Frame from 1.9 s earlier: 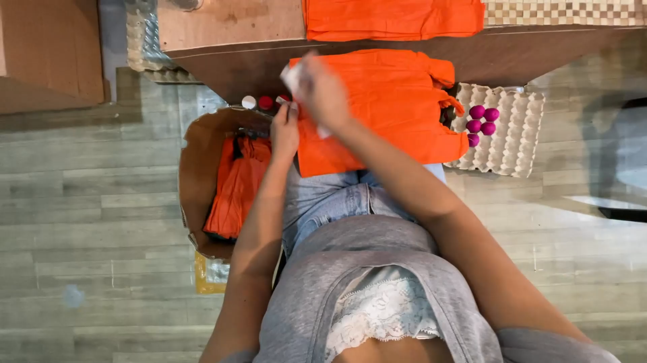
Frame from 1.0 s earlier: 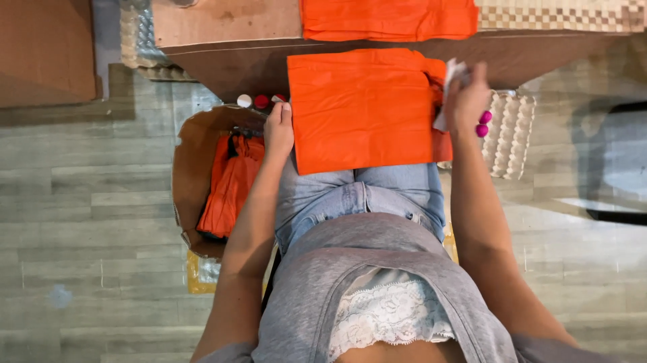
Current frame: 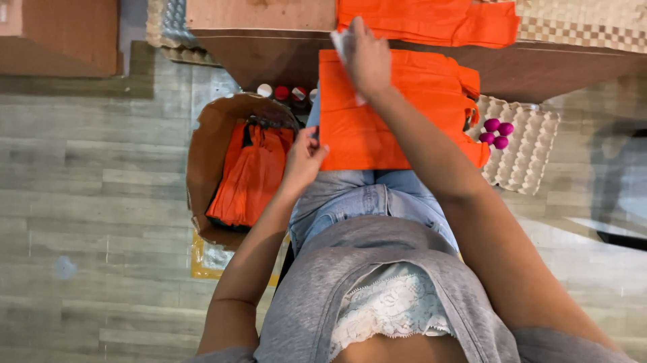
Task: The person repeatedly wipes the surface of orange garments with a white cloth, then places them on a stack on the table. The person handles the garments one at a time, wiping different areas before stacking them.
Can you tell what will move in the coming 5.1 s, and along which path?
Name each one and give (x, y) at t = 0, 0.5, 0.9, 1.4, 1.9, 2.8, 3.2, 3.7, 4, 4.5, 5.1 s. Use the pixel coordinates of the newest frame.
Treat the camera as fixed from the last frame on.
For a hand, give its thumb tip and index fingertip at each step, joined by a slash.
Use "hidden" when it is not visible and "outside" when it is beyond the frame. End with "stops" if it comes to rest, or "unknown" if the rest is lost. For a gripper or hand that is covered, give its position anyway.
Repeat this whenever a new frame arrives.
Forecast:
white cloth: (343, 48) (367, 141) (470, 147) (345, 116) (351, 46) (434, 50) (452, 79) (444, 67) (321, 151) (327, 65) (375, 146)
left hand: (326, 145)/(317, 127) (330, 130)/(325, 130) (332, 127)/(324, 129) (330, 126)/(327, 129) (332, 131)/(326, 144) (372, 92)/(347, 60) (373, 93)/(351, 61) (370, 162)/(362, 151) (344, 180)/(342, 167) (337, 175)/(340, 165) (355, 129)/(345, 101)
right hand: (351, 40)/(354, 34) (370, 143)/(367, 130) (478, 139)/(478, 137) (357, 110)/(351, 108) (357, 48)/(363, 31) (442, 43)/(444, 50) (453, 81)/(455, 81) (460, 51)/(457, 54) (323, 146)/(323, 142) (339, 61)/(333, 45) (380, 145)/(380, 138)

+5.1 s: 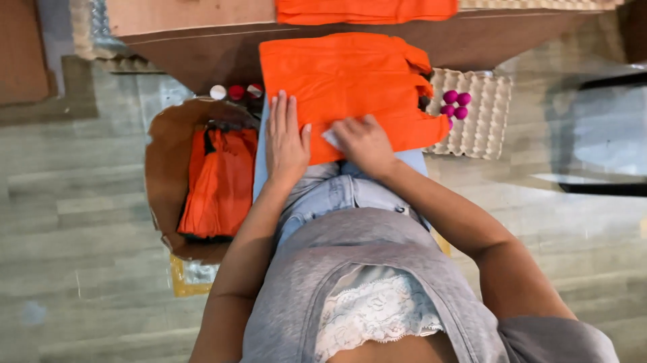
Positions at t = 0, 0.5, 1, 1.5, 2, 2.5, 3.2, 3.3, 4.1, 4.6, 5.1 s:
white cloth: (332, 138) (427, 117) (470, 109) (315, 152) (333, 149) (322, 153) (325, 154) (323, 155) (320, 152) (320, 153) (334, 146)
left hand: (308, 124)/(293, 97) (313, 123)/(294, 94) (269, 157)/(271, 141) (282, 163)/(283, 148) (298, 150)/(289, 142) (299, 146)/(296, 145) (298, 147)/(294, 148) (299, 148)/(294, 150) (299, 155)/(284, 147) (298, 156)/(284, 147) (291, 156)/(282, 138)
right hand: (337, 137)/(336, 129) (428, 104)/(430, 112) (489, 100)/(487, 102) (306, 146)/(307, 146) (303, 158)/(303, 152) (305, 148)/(308, 148) (309, 148)/(308, 149) (310, 147)/(307, 149) (306, 156)/(305, 153) (303, 168)/(303, 155) (303, 164)/(304, 155)

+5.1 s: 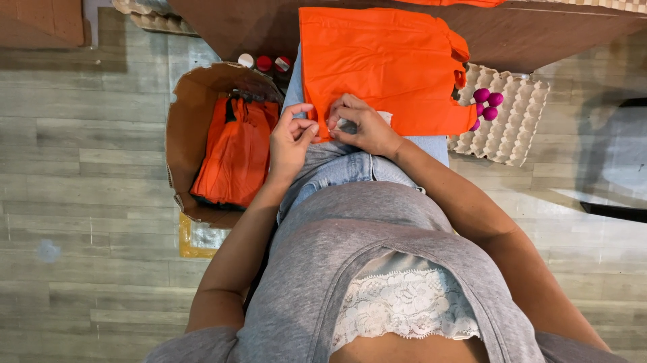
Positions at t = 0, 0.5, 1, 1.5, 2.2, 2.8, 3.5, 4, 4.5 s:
white cloth: (362, 121) (369, 118) (520, 59) outside outside outside outside outside outside
orange fabric bag: (380, 73) (383, 75) (394, 27) outside outside outside outside outside outside
left hand: (316, 125)/(310, 106) (326, 103)/(321, 102) (314, 0)/outside outside outside outside outside outside outside
right hand: (328, 135)/(330, 127) (354, 133)/(350, 112) (504, 69)/(508, 59) outside outside outside outside outside outside

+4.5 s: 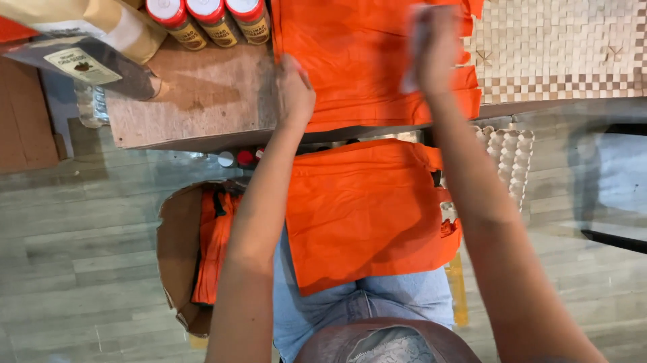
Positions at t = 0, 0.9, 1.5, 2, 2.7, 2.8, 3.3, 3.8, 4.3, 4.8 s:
white cloth: (416, 48) outside (416, 12) (437, 37) (464, 51) (497, 44) (429, 28) (411, 30) (420, 75) (514, 134)
left hand: (298, 73)/(297, 69) (309, 68)/(286, 34) (333, 57)/(303, 26) (334, 55)/(304, 25) (328, 57)/(304, 24) (327, 57)/(303, 24) (327, 55)/(303, 24) (329, 57)/(305, 26) (326, 59)/(307, 27) (293, 97)/(278, 74)
right hand: (446, 15)/(421, 18) (296, 5)/outside (421, 46)/outside (462, 8)/outside (497, 9)/(450, 34) (534, 34)/(529, 9) (446, 2)/(441, 14) (416, 39)/(409, 26) (421, 94)/(415, 70) (530, 117)/(541, 101)

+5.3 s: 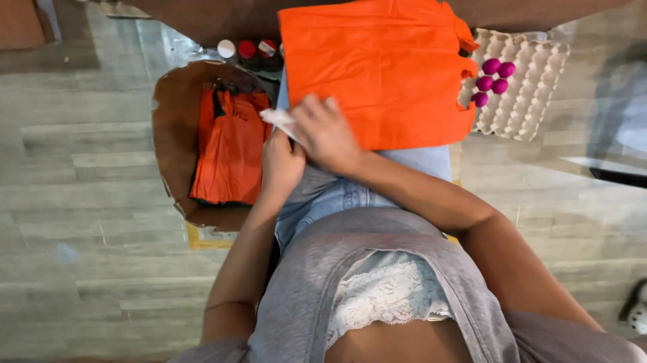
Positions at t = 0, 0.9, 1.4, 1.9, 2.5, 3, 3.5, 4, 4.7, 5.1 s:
white cloth: (281, 122) (461, 102) (339, 103) (280, 62) outside (307, 34) (317, 73) (460, 30) (365, 16) (430, 14)
orange fabric bag: (372, 77) (370, 82) (369, 82) (370, 86) (368, 92) (379, 92) (377, 88) (369, 89) stops
left hand: (295, 140)/(294, 129) (299, 128)/(295, 131) (301, 133)/(284, 149) (300, 136)/(282, 149) (300, 144)/(281, 157) (320, 74)/(320, 41) (292, 76)/(290, 47) (280, 75)/(287, 47) (289, 50)/(282, 19) (291, 50)/(284, 21)
right hand: (288, 126)/(291, 118) (462, 109)/(468, 103) (363, 107)/(358, 105) (290, 56)/(286, 46) outside (301, 99)/(307, 69) (326, 76)/(325, 70) (473, 46)/(484, 22) (367, 2)/outside (438, 2)/(440, 3)

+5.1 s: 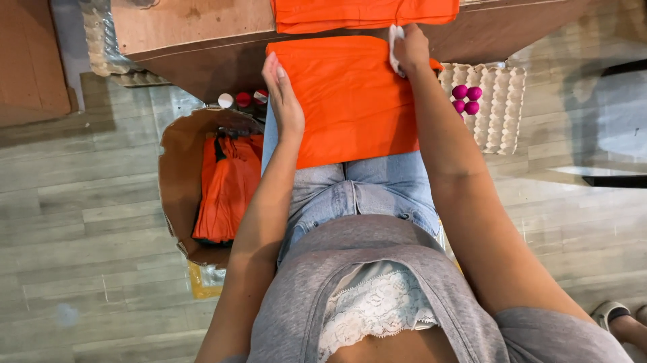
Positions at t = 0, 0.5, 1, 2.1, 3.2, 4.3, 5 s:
white cloth: (395, 46) (411, 66) (456, 0) (279, 105) (336, 71) (438, 107) (411, 97)
orange fabric bag: (346, 101) (351, 101) (349, 97) (349, 94) (362, 93) (358, 97) (342, 95)
left hand: (277, 72)/(271, 54) (278, 71)/(273, 53) (310, 133)/(308, 134) (313, 163)/(306, 145) (318, 157)/(314, 143) (308, 161)/(306, 138) (300, 161)/(285, 125)
right hand: (400, 36)/(402, 37) (409, 69)/(414, 66) outside (298, 104)/(287, 90) (357, 86)/(358, 72) (442, 110)/(440, 110) (414, 108)/(415, 96)

